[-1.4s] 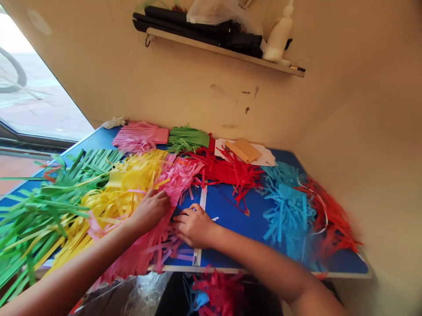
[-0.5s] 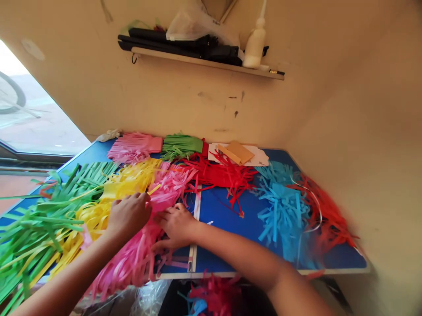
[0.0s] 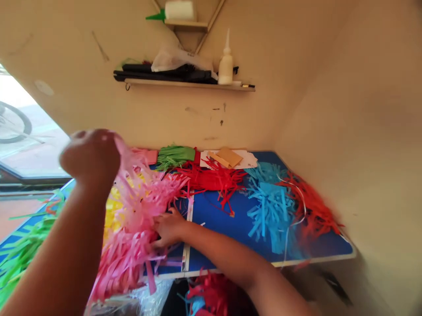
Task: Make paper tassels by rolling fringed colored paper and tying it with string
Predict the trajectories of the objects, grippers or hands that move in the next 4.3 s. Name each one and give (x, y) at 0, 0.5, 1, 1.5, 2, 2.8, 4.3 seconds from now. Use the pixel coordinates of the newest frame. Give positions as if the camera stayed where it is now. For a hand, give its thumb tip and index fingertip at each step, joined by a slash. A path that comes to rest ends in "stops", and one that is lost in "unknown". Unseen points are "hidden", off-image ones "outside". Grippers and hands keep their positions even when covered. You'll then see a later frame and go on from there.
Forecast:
pink fringed paper tassel: (135, 189) (214, 213) (224, 217) (218, 228) (219, 226) (219, 220) (222, 215)
left hand: (113, 144)/(112, 143) (205, 233)/(216, 223) (217, 233)/(226, 229) (169, 232)/(172, 206) (204, 235)/(212, 221) (212, 216)/(206, 224) (213, 221)/(218, 221)
right hand: (153, 246)/(156, 231) (231, 202)/(214, 199) (228, 240)/(221, 224) (230, 238)/(223, 230) (232, 237)/(227, 234) (230, 217)/(233, 221) (235, 219)/(230, 217)

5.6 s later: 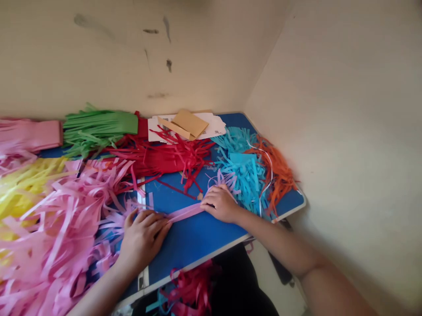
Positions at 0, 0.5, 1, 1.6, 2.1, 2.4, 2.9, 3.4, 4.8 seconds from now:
pink fringed paper tassel: (185, 212) (184, 213) (185, 211) (184, 214) (182, 213) (186, 214) (182, 211) (185, 212) (205, 312)
left hand: (169, 223)/(170, 222) (171, 213)/(164, 225) (176, 216)/(177, 217) (163, 227)/(169, 221) (169, 216)/(162, 222) (166, 221)/(181, 219) (174, 216)/(179, 219) (170, 214)/(167, 219) (172, 278)/(186, 270)
right hand: (199, 206)/(202, 208) (199, 203)/(203, 206) (194, 211)/(197, 212) (198, 208)/(201, 208) (200, 203)/(201, 204) (197, 210)/(198, 209) (188, 210)/(190, 211) (197, 204)/(200, 204) (187, 274)/(192, 261)

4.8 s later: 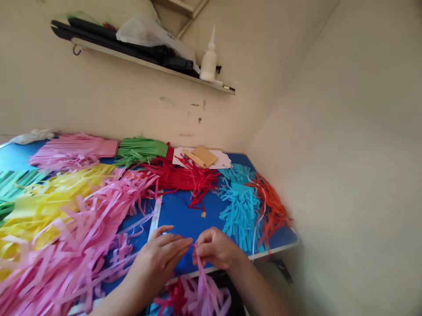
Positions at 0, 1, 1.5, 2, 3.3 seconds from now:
pink fringed paper tassel: (203, 283) (177, 263) (180, 270) (179, 276) (183, 285)
left hand: (187, 247)/(195, 247) (173, 234)/(172, 240) (187, 237)/(187, 234) (188, 245)/(188, 244) (194, 258)/(194, 248)
right hand: (195, 252)/(196, 253) (215, 192)/(211, 191) (197, 227)/(193, 224) (192, 242)/(197, 237) (193, 253)/(195, 254)

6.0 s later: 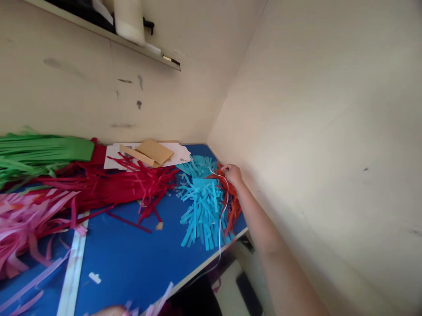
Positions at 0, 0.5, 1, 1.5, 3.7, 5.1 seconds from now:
white string: (227, 195) (227, 193) (199, 251) (184, 263) hidden (212, 204)
right hand: (221, 170)/(219, 172) (222, 168)/(221, 170) (157, 270)/(154, 278) (125, 313)/outside (197, 178)/(197, 172) (88, 266)/(83, 234)

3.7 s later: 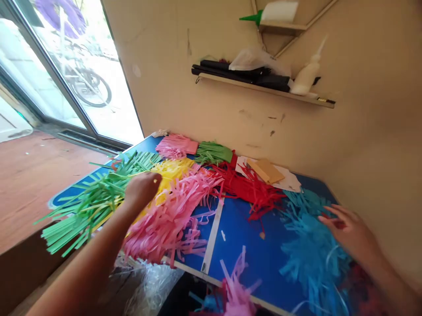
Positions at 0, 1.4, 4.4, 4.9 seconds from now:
yellow fringed paper sheet: (165, 180) (240, 193) (239, 229) (240, 232)
left hand: (166, 184)/(166, 187) (247, 181)/(233, 183) (223, 235)/(232, 222) (237, 244)/(243, 234)
right hand: (327, 211)/(323, 205) (273, 223)/(255, 203) (261, 233)/(248, 226) (329, 237)/(332, 230)

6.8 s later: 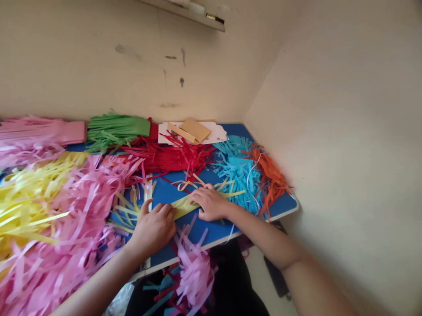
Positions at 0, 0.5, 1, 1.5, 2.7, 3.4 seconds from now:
left hand: (173, 219)/(175, 216) (173, 212)/(173, 214) (170, 204)/(162, 217) (169, 207)/(176, 208) (167, 206)/(164, 214) (175, 204)/(175, 209)
right hand: (200, 210)/(191, 206) (196, 202)/(193, 201) (188, 195)/(194, 197) (192, 202)/(189, 199) (192, 198)/(195, 198) (186, 200)/(187, 200)

